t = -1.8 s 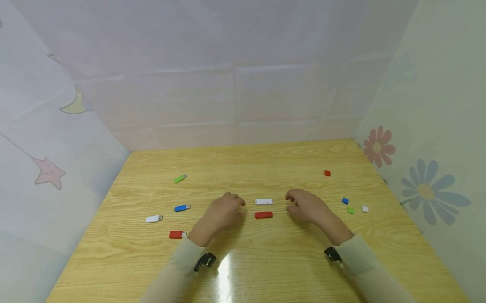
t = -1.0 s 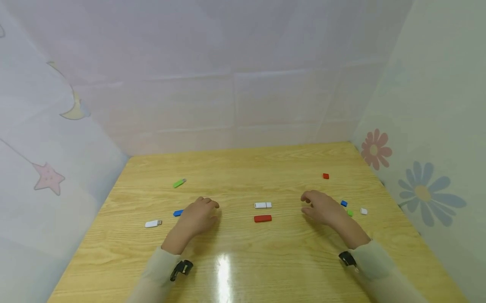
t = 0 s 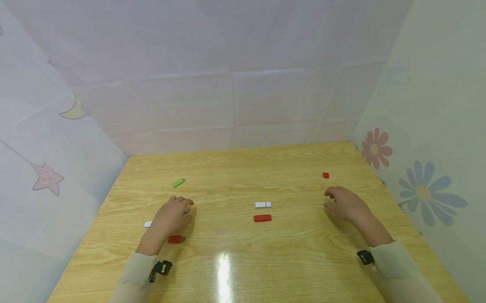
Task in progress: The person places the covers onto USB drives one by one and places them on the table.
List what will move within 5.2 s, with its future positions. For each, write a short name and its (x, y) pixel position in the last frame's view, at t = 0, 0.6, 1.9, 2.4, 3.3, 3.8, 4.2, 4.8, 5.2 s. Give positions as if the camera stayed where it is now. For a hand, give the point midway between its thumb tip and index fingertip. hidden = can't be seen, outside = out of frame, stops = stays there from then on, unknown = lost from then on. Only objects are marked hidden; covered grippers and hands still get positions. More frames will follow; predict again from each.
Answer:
blue USB drive: (180, 212) (180, 212) (180, 212) (181, 211) (181, 211) (184, 207) (191, 206) (199, 204) (203, 206)
blue USB cap: (344, 203) (344, 203) (344, 203) (344, 201) (342, 199) (337, 196) (325, 198) (312, 199) (308, 199)
left hand: (196, 212) (192, 212) (187, 214) (187, 214) (188, 215) (190, 211) (199, 210) (206, 208) (210, 209)
right hand: (330, 202) (338, 200) (347, 202) (348, 202) (347, 200) (338, 199) (326, 202) (314, 202) (310, 202)

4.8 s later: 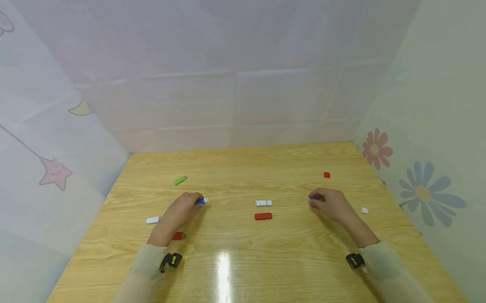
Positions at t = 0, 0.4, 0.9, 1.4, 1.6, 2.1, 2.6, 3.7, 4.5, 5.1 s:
blue USB drive: (200, 201) (205, 203) (214, 204) (220, 203) (223, 203) (230, 205) (237, 205) (247, 203) (250, 205) (252, 206)
blue USB cap: (313, 198) (309, 198) (301, 199) (297, 199) (295, 200) (289, 200) (284, 202) (274, 202) (270, 203) (267, 203)
left hand: (207, 205) (211, 206) (220, 207) (226, 207) (229, 207) (237, 209) (244, 209) (254, 207) (257, 207) (260, 208)
right hand: (315, 201) (311, 200) (305, 200) (300, 202) (299, 204) (293, 204) (287, 204) (277, 205) (272, 205) (269, 206)

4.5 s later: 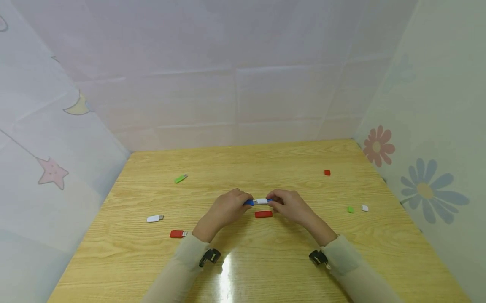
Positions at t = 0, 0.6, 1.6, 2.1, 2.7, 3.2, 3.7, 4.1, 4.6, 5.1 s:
blue USB drive: (250, 203) (252, 204) (255, 205) (256, 205) (257, 204) (257, 202) (258, 202) (259, 202) (259, 199) (259, 196)
left hand: (257, 205) (260, 206) (263, 207) (263, 207) (264, 206) (264, 206) (265, 205) (264, 206) (264, 203) (264, 198)

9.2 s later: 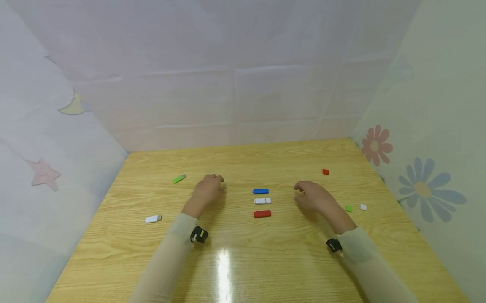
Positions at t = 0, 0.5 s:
left hand: (228, 186) (212, 184)
right hand: (300, 194) (313, 197)

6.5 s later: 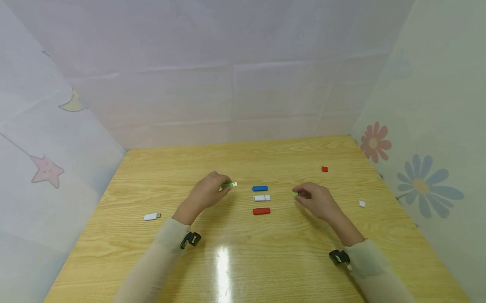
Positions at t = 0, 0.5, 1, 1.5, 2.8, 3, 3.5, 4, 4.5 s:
green USB drive: (229, 185) (237, 187) (244, 188) (248, 190) (255, 195) stops
green USB cap: (295, 194) (289, 194) (284, 193) (282, 193) (271, 194) stops
left hand: (235, 189) (244, 192) (251, 192) (255, 194) (262, 199) stops
right hand: (301, 196) (293, 196) (289, 196) (286, 195) (276, 196) (275, 196) stops

